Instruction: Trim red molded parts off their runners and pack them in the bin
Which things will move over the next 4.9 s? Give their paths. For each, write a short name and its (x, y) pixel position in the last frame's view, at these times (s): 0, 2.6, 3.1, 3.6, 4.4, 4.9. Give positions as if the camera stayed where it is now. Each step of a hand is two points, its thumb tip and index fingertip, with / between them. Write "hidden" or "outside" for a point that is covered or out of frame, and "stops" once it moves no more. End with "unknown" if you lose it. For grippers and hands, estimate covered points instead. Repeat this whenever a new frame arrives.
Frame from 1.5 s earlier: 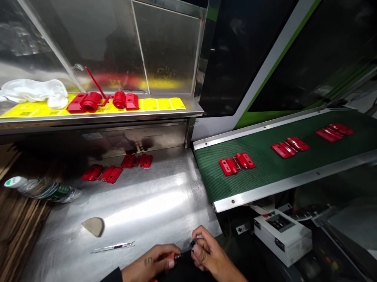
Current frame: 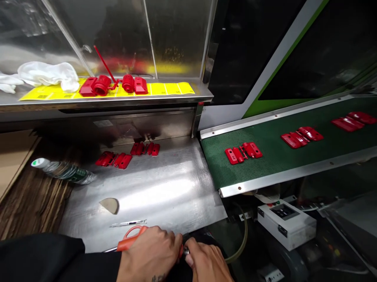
orange air blow gun: (131, 241) (178, 186) hidden hidden (174, 189) (174, 189)
air hose with metal coupling: (187, 251) hidden hidden hidden (193, 197) (193, 197)
red molded housing: (138, 149) (138, 149) (138, 149) (144, 186) (168, 227) (108, 188)
red molded housing: (153, 149) (153, 149) (153, 149) (162, 174) (191, 222) (164, 179)
red plastic runner: (146, 148) (146, 148) (146, 148) (153, 179) (180, 225) (142, 181)
right hand: (194, 265)/(185, 259) (195, 193)/(191, 188) (152, 162)/(154, 154) (158, 167)/(157, 160) (198, 218)/(195, 208) (169, 168)/(172, 152)

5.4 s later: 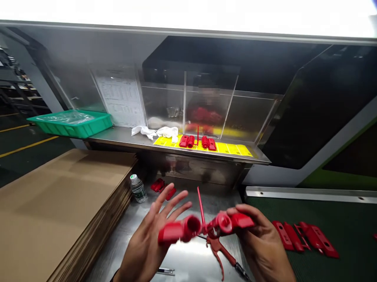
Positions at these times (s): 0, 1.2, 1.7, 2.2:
red molded housing: (178, 230) (162, 254) outside outside
red molded housing: (232, 224) (208, 248) outside outside
red plastic runner: (203, 222) (182, 256) outside (159, 278)
left hand: (152, 202)/(169, 188) (150, 242)/(157, 222) outside/(166, 270) outside/(148, 277)
right hand: (239, 224)/(238, 206) (228, 249)/(213, 227) outside/(214, 258) outside

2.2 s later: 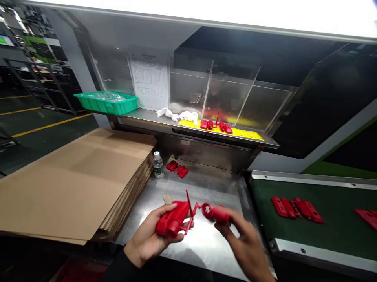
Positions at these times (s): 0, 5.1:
red molded housing: (215, 213) (206, 227)
left hand: (178, 205)/(188, 206) (170, 217)/(160, 199)

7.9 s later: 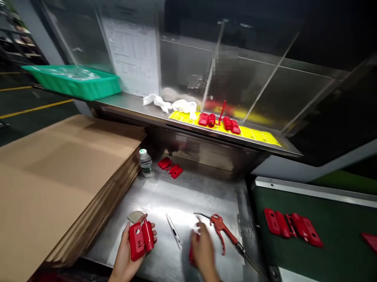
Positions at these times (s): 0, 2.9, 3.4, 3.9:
orange air blow gun: (219, 225) hidden (214, 218) hidden
red molded housing: (141, 238) (162, 203) (141, 251) outside
left hand: (138, 224)/(146, 216) (148, 196)/(163, 186) (120, 249)/(134, 232) outside

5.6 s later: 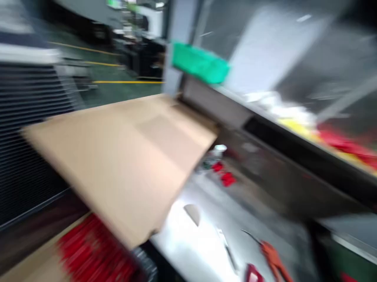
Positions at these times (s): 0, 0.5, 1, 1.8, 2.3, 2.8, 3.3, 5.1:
red molded housing: outside outside (335, 260) outside outside outside (290, 247) hidden
red molded housing: hidden outside outside outside outside outside (372, 267) hidden

